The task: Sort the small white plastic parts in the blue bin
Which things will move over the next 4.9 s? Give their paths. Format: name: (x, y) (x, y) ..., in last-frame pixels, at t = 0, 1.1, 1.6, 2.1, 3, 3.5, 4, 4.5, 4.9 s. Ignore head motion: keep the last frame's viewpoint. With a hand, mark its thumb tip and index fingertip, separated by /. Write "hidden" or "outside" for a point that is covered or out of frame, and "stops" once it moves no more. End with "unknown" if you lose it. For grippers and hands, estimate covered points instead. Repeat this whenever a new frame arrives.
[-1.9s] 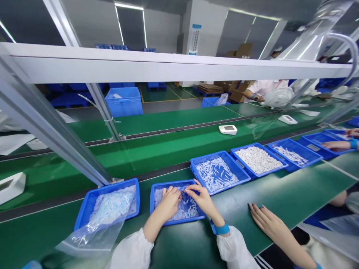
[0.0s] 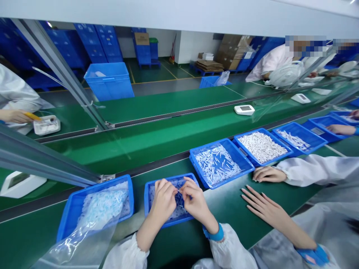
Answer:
left hand: (173, 189)/(177, 195) (177, 187)/(181, 188) (176, 187)/(179, 191) (176, 188)/(179, 193) (174, 191)/(179, 198) (174, 185)/(177, 187) (175, 185)/(178, 183) (176, 186)/(179, 189) (175, 186)/(179, 192)
right hand: (187, 195)/(184, 202) (182, 188)/(190, 196) (205, 190)/(197, 186) (231, 205)/(225, 205) (248, 211)/(239, 201) (181, 185)/(185, 185) (181, 183)/(181, 186) (182, 183)/(181, 188) (180, 184)/(183, 193)

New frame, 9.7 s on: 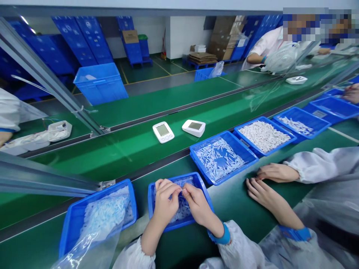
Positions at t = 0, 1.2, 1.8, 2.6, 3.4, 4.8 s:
small white plastic part: (182, 190) (184, 187) (182, 188) (217, 166) hidden hidden
left hand: (178, 186)/(182, 193) (179, 187)/(182, 190) (178, 188)/(182, 191) (183, 193)/(189, 195) (179, 196)/(184, 198) unknown
right hand: (183, 188)/(187, 199) (186, 185)/(189, 195) (182, 186)/(185, 196) (216, 169)/(213, 168) (257, 195)/(250, 198) (181, 196)/(185, 195)

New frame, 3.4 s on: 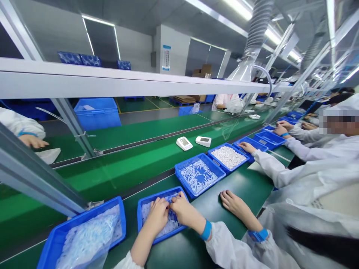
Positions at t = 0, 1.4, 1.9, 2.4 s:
right hand: (225, 202)/(221, 205) (167, 209)/(170, 208) unknown

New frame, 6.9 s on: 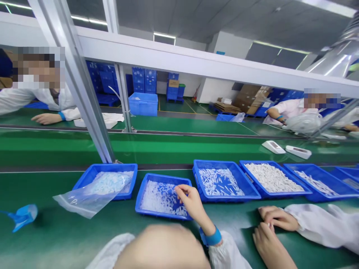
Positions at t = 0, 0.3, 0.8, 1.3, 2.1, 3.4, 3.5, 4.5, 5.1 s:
small white plastic part: hidden hidden hidden hidden (174, 184) (173, 190) (173, 190) (173, 192) (175, 188)
right hand: (176, 187)/(174, 193) (176, 189)/(176, 199) (176, 189)/(175, 200) (174, 190)/(173, 198) (174, 186)/(175, 183) (180, 196)/(177, 203) (179, 196)/(175, 203) (180, 199)/(179, 204) (177, 188)/(186, 195)

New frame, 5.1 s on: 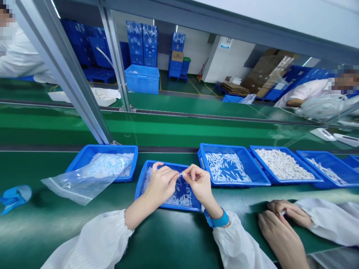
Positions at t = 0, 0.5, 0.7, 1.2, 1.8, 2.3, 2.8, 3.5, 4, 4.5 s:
small white plastic part: (181, 173) (180, 177) (181, 178) (180, 181) (182, 177) (182, 178) (184, 187) (185, 182) stops
left hand: (177, 174)/(180, 178) (172, 178)/(178, 183) (172, 179)/(178, 185) (173, 181)/(179, 186) (180, 179)/(178, 179) (178, 177)/(181, 177) (179, 181)/(184, 184) (180, 181)/(185, 179) (177, 180)/(182, 183) (177, 178)/(182, 183)
right hand: (183, 173)/(194, 181) (179, 179)/(192, 185) (215, 181)/(221, 193) (181, 183)/(191, 187) (184, 180)/(190, 180) (184, 182)/(188, 178) (187, 192)/(186, 179) (187, 188)/(189, 179) (182, 187)/(189, 183) (181, 184)/(185, 184)

